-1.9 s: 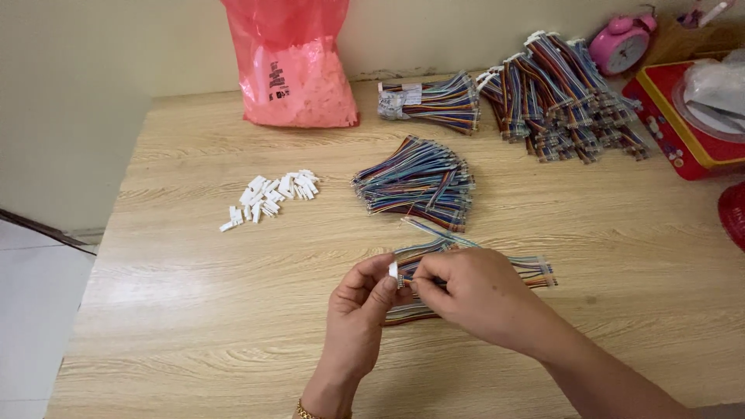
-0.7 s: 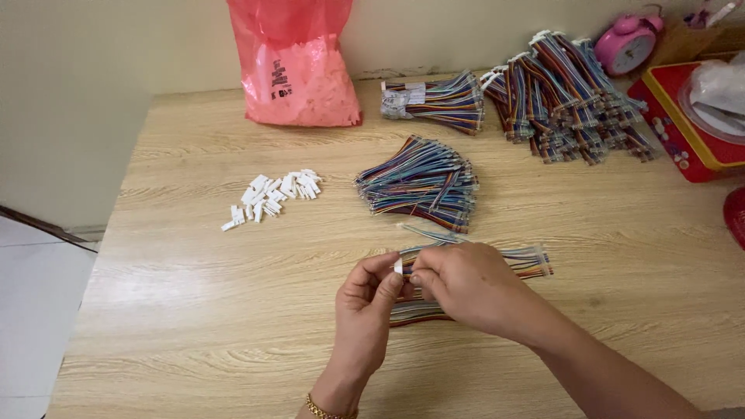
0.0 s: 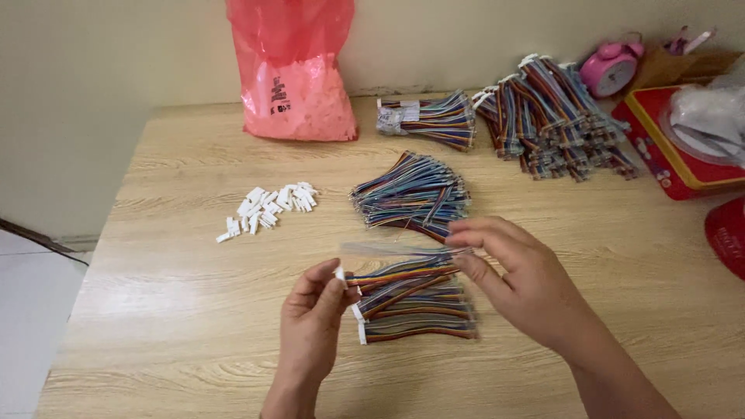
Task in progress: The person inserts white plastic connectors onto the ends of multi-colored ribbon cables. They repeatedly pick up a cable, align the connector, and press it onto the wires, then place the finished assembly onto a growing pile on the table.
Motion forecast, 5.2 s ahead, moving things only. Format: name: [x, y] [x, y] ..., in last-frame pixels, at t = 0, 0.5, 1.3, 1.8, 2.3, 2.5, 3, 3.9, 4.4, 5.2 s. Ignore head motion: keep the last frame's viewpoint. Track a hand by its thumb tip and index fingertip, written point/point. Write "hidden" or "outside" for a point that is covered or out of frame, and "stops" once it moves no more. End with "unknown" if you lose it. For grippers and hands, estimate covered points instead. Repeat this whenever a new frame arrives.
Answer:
rainbow ribbon cable with white connector: [396, 276] [400, 288] [435, 300] [434, 303] [409, 297] [412, 300] [415, 308] [417, 312] [419, 313] [430, 317]
blue, green and purple wire strip: [405, 250] [401, 252] [385, 252] [385, 257] [384, 268] [387, 269] [405, 273] [409, 273] stops
left hand: [337, 283]/[337, 265] [332, 285]/[336, 269] [437, 290]/[440, 285] [425, 278]/[432, 286] [364, 260]/[371, 268] [361, 261]/[369, 269] [396, 275]/[401, 287] [399, 277]/[409, 280] [396, 275]/[405, 273] [394, 274]/[403, 278]
right hand: [456, 262]/[451, 246] [454, 279]/[452, 285] [442, 285]/[443, 289] [441, 284]/[442, 291] [447, 286]/[448, 293] [449, 285]/[447, 294] [413, 285]/[411, 287] [413, 286]/[412, 286] [418, 288]/[419, 293] [424, 280]/[421, 285]

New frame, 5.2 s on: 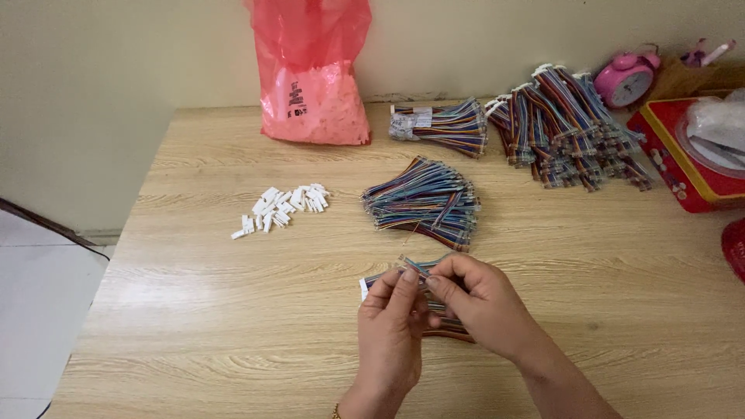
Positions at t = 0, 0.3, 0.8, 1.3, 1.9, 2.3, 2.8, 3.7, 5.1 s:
rainbow ribbon cable with white connector: [440, 318] [436, 318] [442, 321] [444, 318] [444, 318] [444, 317] [444, 319] [460, 330] [451, 317]
left hand: [405, 274]/[414, 279] [414, 275]/[423, 267] [411, 276]/[424, 273] [387, 268]/[412, 260] [396, 274]/[414, 270] [408, 295]/[418, 266] [400, 294]/[407, 265] [408, 313]/[413, 304] [403, 304]/[412, 303]

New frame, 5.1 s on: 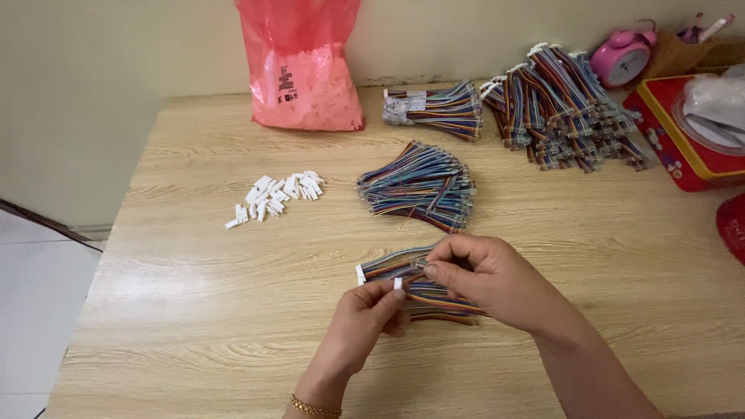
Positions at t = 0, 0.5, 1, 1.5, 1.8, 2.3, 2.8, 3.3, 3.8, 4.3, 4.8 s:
rainbow ribbon cable with white connector: [448, 303] [427, 301] [412, 297] [411, 297] [412, 295] [411, 297] [413, 299] [417, 302] [419, 303] [414, 302] [408, 299]
blue, green and purple wire strip: [424, 267] [418, 278] [414, 285] [414, 284] [414, 284] [414, 286] [417, 288] [420, 292] [420, 291] [412, 289] [407, 287]
right hand: [431, 267]/[427, 273] [421, 280]/[431, 287] [418, 289]/[430, 295] [415, 286]/[427, 294] [417, 285]/[428, 289] [419, 289]/[431, 292] [420, 293]/[429, 293] [420, 299]/[429, 296] [420, 296]/[429, 293] [410, 290]/[423, 298] [406, 293]/[415, 297]

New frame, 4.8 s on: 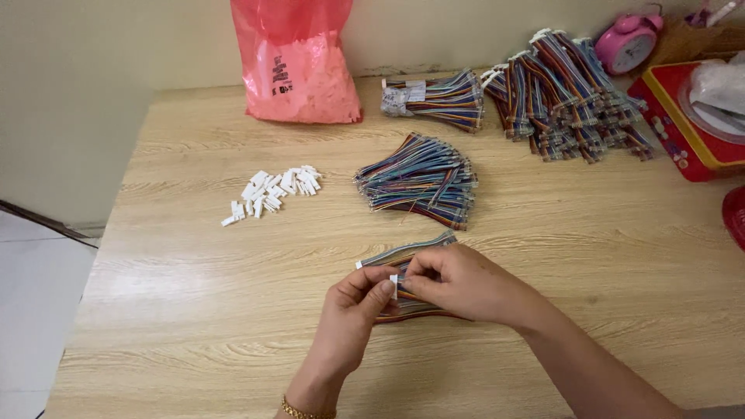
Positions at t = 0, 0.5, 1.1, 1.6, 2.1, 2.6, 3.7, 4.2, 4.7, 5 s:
rainbow ribbon cable with white connector: [407, 292] [402, 293] [415, 283] [421, 286] stops
multicolored ribbon cable: hidden hidden hidden hidden hidden hidden hidden [415, 132] [427, 56] [389, 184]
left hand: [391, 284]/[398, 276] [389, 289]/[396, 282] [359, 285]/[362, 275] [361, 287]/[357, 268] [375, 298]/[373, 281] [382, 300]/[382, 282] [379, 311]/[380, 292] unknown
right hand: [406, 287]/[415, 290] [400, 286]/[408, 285] [479, 152]/[476, 141] [475, 168]/[459, 153] [463, 176]/[462, 160] [456, 168]/[462, 166] [457, 134]/[459, 133] [402, 136]/[424, 118] [429, 66]/[438, 64] [456, 166]/[449, 162]

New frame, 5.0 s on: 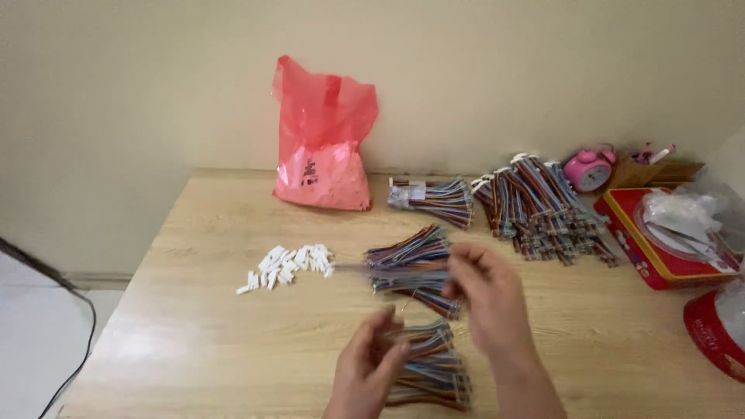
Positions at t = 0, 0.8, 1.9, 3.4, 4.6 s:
multicolored ribbon cable: [396, 270] [379, 320] [405, 319] [427, 346] [415, 339]
left hand: [403, 350]/[391, 315] [408, 331]/[415, 337] [357, 315]/[365, 323] [402, 346]/[409, 348] [393, 344]/[398, 347]
right hand: [457, 261]/[451, 255] [434, 335]/[421, 332] [462, 337]/[453, 342] [416, 360]/[412, 353] [410, 354]/[408, 351]

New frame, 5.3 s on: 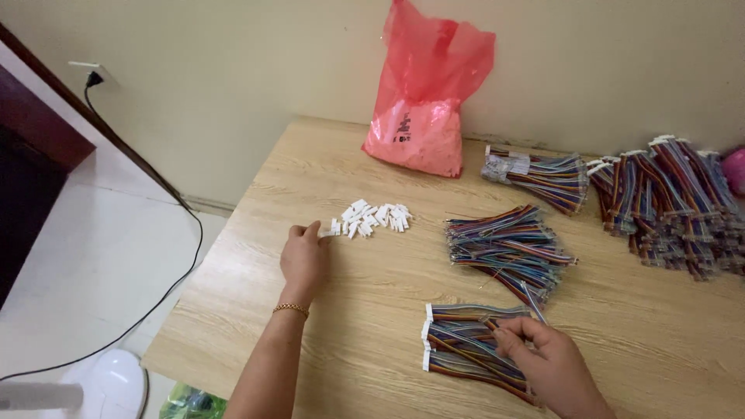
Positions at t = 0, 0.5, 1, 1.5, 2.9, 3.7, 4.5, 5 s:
multicolored ribbon cable: [512, 332] [499, 334] [527, 375] [520, 388] [532, 394] stops
white plastic connector: [325, 233] [385, 286] [488, 377] [470, 362] [479, 373] stops
left hand: [325, 236]/[318, 222] [393, 305]/[393, 297] [481, 375]/[487, 365] [459, 356]/[467, 337] [467, 368]/[478, 353] [470, 373]/[481, 357] stops
right hand: [501, 331]/[498, 331] [490, 338]/[482, 332] [506, 375]/[496, 376] [509, 389]/[516, 398] [503, 397]/[521, 407] [506, 402]/[518, 411] [505, 399]/[516, 403] [502, 394]/[512, 402]

